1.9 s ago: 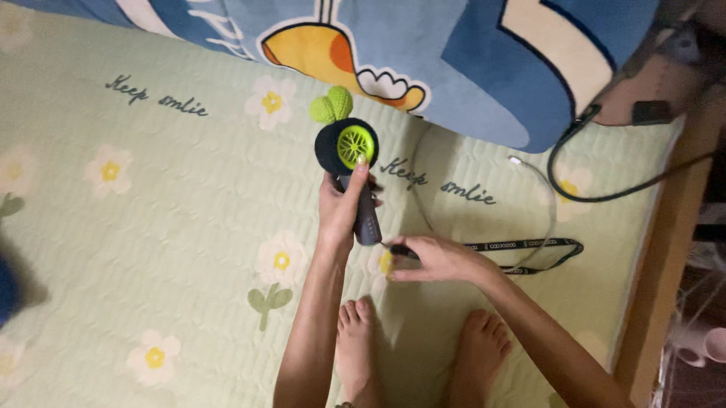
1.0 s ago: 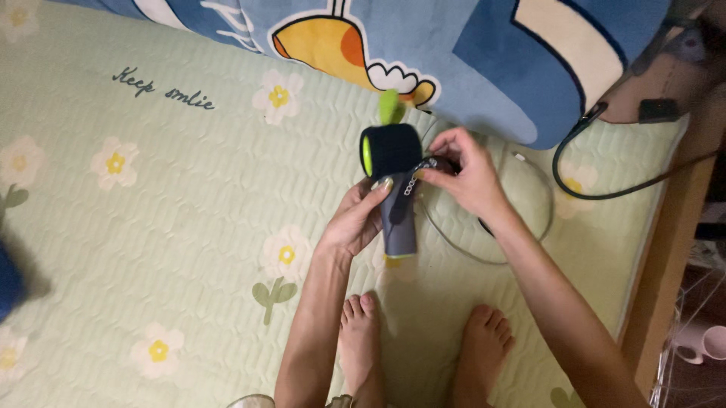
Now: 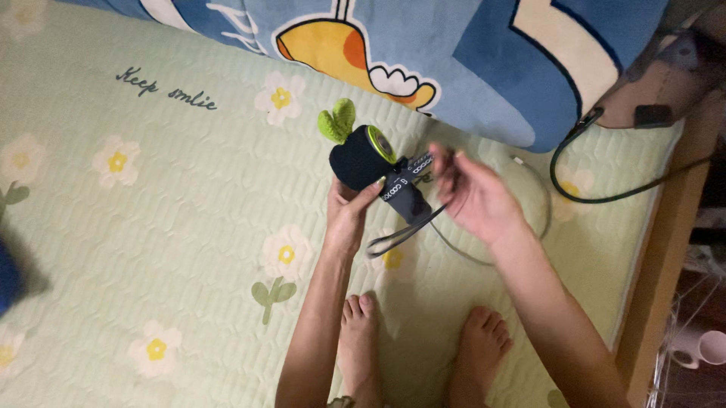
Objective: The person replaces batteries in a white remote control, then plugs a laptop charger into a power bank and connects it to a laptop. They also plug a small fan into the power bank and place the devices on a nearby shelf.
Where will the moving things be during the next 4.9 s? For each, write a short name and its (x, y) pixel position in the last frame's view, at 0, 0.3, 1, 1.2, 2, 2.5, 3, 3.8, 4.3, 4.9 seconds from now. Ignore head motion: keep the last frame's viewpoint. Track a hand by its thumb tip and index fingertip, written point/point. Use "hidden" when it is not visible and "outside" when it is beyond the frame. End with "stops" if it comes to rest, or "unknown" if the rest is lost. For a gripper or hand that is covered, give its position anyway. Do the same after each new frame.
small handheld fan with green sprout and lanyard: (380, 170) (389, 168) (380, 171) (380, 176) (389, 179) (400, 178) (405, 183) (406, 188) (419, 188) (407, 185)
left hand: (376, 183)/(362, 156) (381, 179)/(387, 160) (379, 178)/(358, 149) (379, 197)/(349, 130) (380, 172)/(374, 162) (387, 163)/(380, 143) (389, 180)/(402, 168) (395, 172)/(390, 166) (407, 172)/(412, 153) (392, 184)/(385, 168)
right hand: (462, 149)/(434, 147) (483, 154)/(425, 159) (397, 208)/(412, 177) (403, 211)/(413, 181) (413, 209)/(413, 178) (424, 212)/(431, 177) (428, 214)/(432, 177) (435, 217)/(439, 188) (443, 222)/(462, 211) (464, 186)/(466, 149)

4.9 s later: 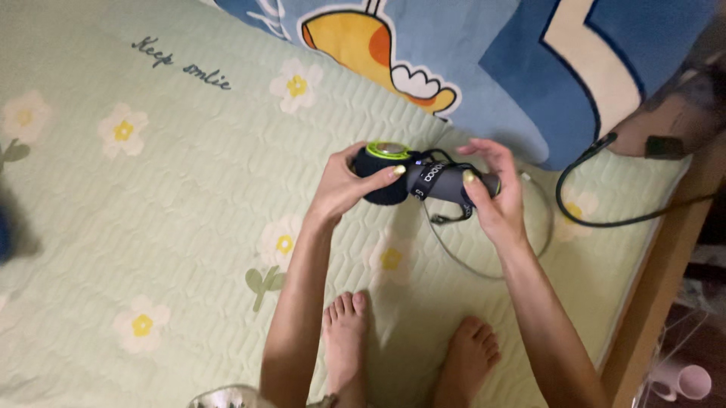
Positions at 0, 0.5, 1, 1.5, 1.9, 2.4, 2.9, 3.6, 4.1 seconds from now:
small handheld fan with green sprout and lanyard: (411, 176) (342, 145) (238, 134) hidden hidden hidden hidden outside outside
left hand: (396, 173)/(388, 156) (345, 151)/(306, 146) (186, 135)/(157, 93) unknown
right hand: (470, 183)/(474, 146) (404, 183)/(392, 198) (319, 2)/(301, 100) unknown

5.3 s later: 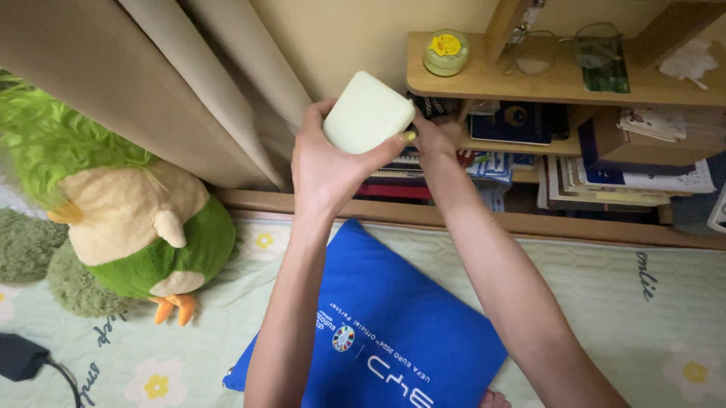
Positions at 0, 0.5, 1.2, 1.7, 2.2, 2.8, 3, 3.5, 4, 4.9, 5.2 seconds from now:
small handheld fan with green sprout and lanyard: (429, 109) (430, 101) (401, 81) stops
white power bank with short black cable: (368, 114) (369, 118) (435, 187) (497, 170) (551, 92) (541, 84) (546, 85) (583, 92) hidden hidden hidden
left hand: (398, 141)/(332, 104) (401, 145)/(340, 110) (437, 187)/(422, 159) (492, 159)/(485, 148) (532, 96)/(513, 95) (532, 129)/(516, 93) (527, 132)/(511, 94) (424, 155)/(404, 134) outside unknown
right hand: (410, 107)/(424, 116) (421, 110)/(429, 129) (475, 215)/(472, 201) (532, 164)/(516, 158) (567, 94)/(564, 96) (553, 81)/(570, 89) (562, 87)/(581, 90) (483, 139)/(477, 135) (184, 298)/(176, 289) unknown

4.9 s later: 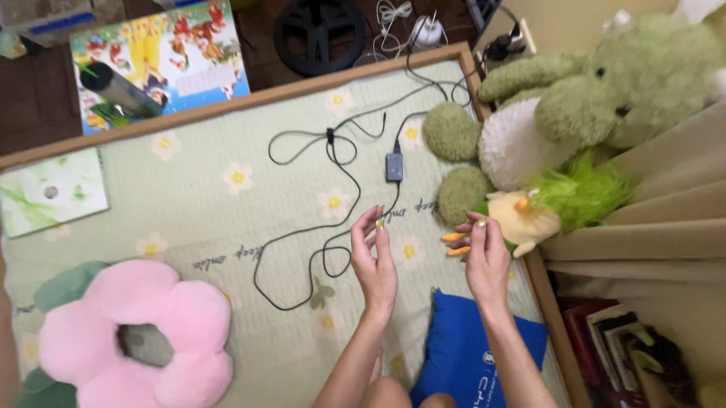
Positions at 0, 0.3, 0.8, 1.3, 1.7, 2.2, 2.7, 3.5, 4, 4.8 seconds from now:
black laptop charger with cord: (394, 167) (394, 167) (394, 167) (394, 167) (394, 167) (389, 176) (384, 152) (376, 151) (371, 166) (334, 167)
left hand: (381, 228)/(374, 209) (360, 163)/(354, 144) (357, 39)/(352, 27) (362, 120)/(362, 120) (360, 167)/(356, 164) (340, 168)/(336, 170) (370, 142)/(364, 141) (310, 143)/(311, 137) (312, 152)/(310, 149) (268, 159)/(270, 152)
right hand: (479, 223)/(469, 215) (500, 152)/(482, 151) (479, 45)/(465, 59) (424, 99)/(422, 105) (376, 161)/(375, 153) (381, 168)/(381, 161) (372, 101)/(362, 106) (356, 99)/(359, 82) (309, 131)/(300, 114) (275, 159)/(269, 148)

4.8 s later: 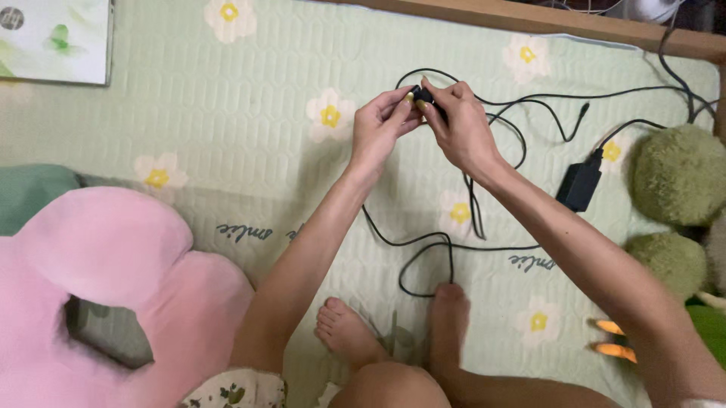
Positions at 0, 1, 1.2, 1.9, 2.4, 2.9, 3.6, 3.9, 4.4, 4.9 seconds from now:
black laptop charger with cord: (579, 186) (283, 168) (240, 138) (191, 94) (183, 93) (183, 94) (535, 185) stops
left hand: (406, 101)/(412, 89) (232, 54)/(246, 53) (209, 66)/(219, 62) (160, 76)/(150, 84) (158, 74)/(124, 79) (157, 74)/(120, 77) (143, 65)/(102, 59) (134, 37)/(114, 24) (270, 98)/(268, 72) (463, 224)/(472, 195)
right hand: (426, 106)/(423, 79) (228, 35)/(232, 25) (184, 27)/(192, 21) outside outside outside/(174, 0) outside (172, 4)/outside (333, 101)/(338, 86) (523, 272)/(532, 253)

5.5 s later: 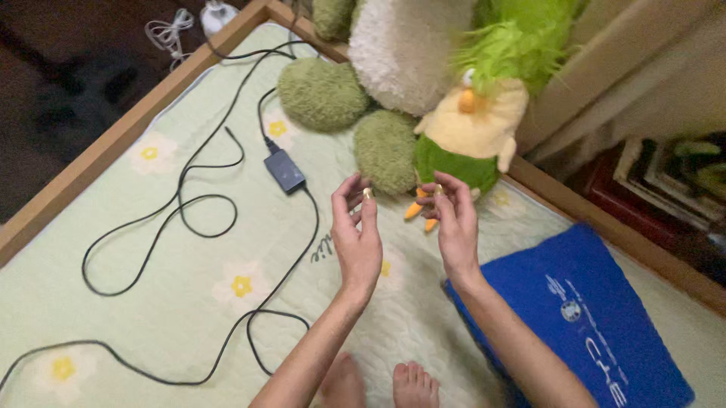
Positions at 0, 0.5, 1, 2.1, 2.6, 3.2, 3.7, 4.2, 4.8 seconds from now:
white power bank with short black cable: hidden outside outside outside outside (353, 198) (192, 203) (141, 184) (135, 174)
thin black USB charging cable: (179, 202) (179, 202) (179, 202) (179, 202) (179, 202) (179, 202) (179, 202) (179, 202) (225, 167)
left hand: (366, 200)/(357, 180) (566, 210)/(574, 202) outside outside (665, 203)/(658, 206) (355, 207)/(328, 191) (214, 204)/(211, 193) (171, 195)/(176, 188) (158, 190)/(168, 186)
right hand: (440, 195)/(436, 178) (619, 262)/(625, 246) outside outside (668, 250)/outside (378, 209)/(382, 176) (281, 189)/(291, 187) (251, 123)/(265, 120) (211, 134)/(206, 134)

